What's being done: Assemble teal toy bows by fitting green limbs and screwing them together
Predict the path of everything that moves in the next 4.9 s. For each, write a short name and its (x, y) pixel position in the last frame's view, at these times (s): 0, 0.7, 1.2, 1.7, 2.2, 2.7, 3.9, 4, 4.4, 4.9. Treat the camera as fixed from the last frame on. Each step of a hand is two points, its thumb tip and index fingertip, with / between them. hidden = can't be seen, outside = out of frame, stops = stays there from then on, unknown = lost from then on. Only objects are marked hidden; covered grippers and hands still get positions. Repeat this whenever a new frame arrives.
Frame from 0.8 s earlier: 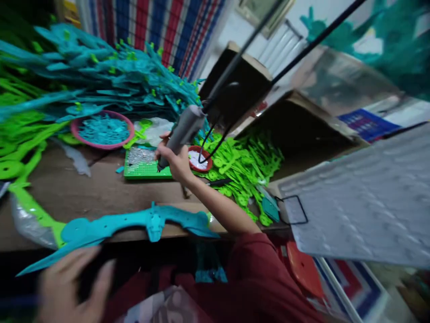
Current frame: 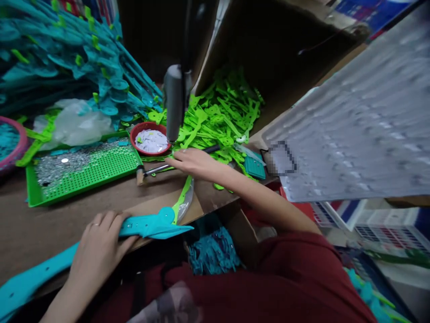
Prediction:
teal toy bow with green limbs: (84, 247) (80, 251) (102, 239) (80, 254) (84, 250) (89, 245) (78, 246) (72, 250) (64, 257) (65, 263)
small hammer with black grip: (171, 165) (225, 178) (200, 211) (186, 234) (4, 294) hidden outside stops
left hand: (134, 230)/(130, 216) (126, 232)/(120, 219) (129, 237)/(115, 226) (121, 247)/(110, 232) (101, 269)/(98, 251) (92, 276)/(96, 261) (119, 239)/(115, 218) (119, 238)/(114, 219) (115, 229)/(122, 220) (114, 231)/(122, 219)
right hand: (179, 162)/(170, 160) (224, 196)/(222, 177) (213, 233)/(211, 207) (194, 260)/(182, 239) (66, 299)/outside unknown

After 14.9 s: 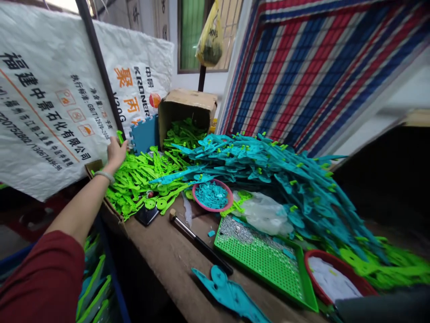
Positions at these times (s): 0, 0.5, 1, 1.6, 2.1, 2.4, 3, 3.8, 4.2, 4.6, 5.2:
green plastic bow limb: hidden (232, 246) (235, 276) (249, 298) (254, 305) (249, 297) (245, 281) outside outside (267, 322) outside

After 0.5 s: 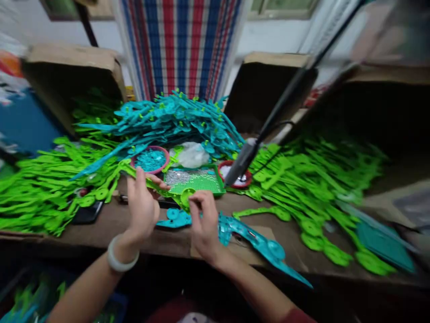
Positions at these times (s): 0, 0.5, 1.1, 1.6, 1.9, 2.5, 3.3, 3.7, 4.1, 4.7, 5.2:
green plastic bow limb: (158, 187) (172, 205) (188, 213) (192, 214) (187, 212) (178, 204) (200, 223) (202, 216) (195, 216) (197, 219) (196, 226)
left hand: (136, 165)/(144, 175) (176, 211)/(180, 205) (187, 228)/(188, 215) (190, 223)/(194, 222) (189, 215)/(191, 222) (177, 213)/(181, 209) (203, 222)/(206, 229) (200, 224)/(204, 210) (194, 222)/(199, 211) (195, 229)/(200, 213) (195, 235)/(199, 221)
right hand: (199, 202)/(193, 203) (187, 218)/(188, 218) (187, 222)/(191, 225) (193, 223)/(197, 227) (204, 217)/(204, 218) (205, 223)/(195, 217) (211, 208)/(210, 216) (206, 213)/(208, 218) (203, 218)/(199, 210) (203, 217)/(204, 221) (201, 225)/(199, 226)

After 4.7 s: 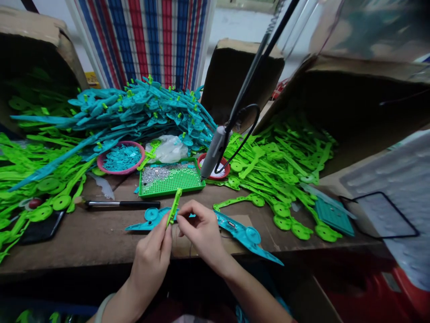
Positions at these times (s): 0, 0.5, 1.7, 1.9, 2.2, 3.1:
green plastic bow limb: (170, 220) (170, 227) (87, 204) (80, 230) (95, 236) (114, 227)
teal bow body half shell: (215, 221) (215, 221) (195, 223) (192, 230) (180, 229) (182, 221)
left hand: (168, 230)/(173, 212) (169, 238)/(174, 220) (110, 211)/(110, 212) (91, 231)/(98, 233) (103, 235)/(110, 240) (126, 227)/(127, 230)
right hand: (177, 217)/(177, 221) (174, 225)/(173, 227) (155, 199)/(157, 201) (183, 225)/(177, 221) (147, 212)/(143, 208) (136, 229)/(137, 206)

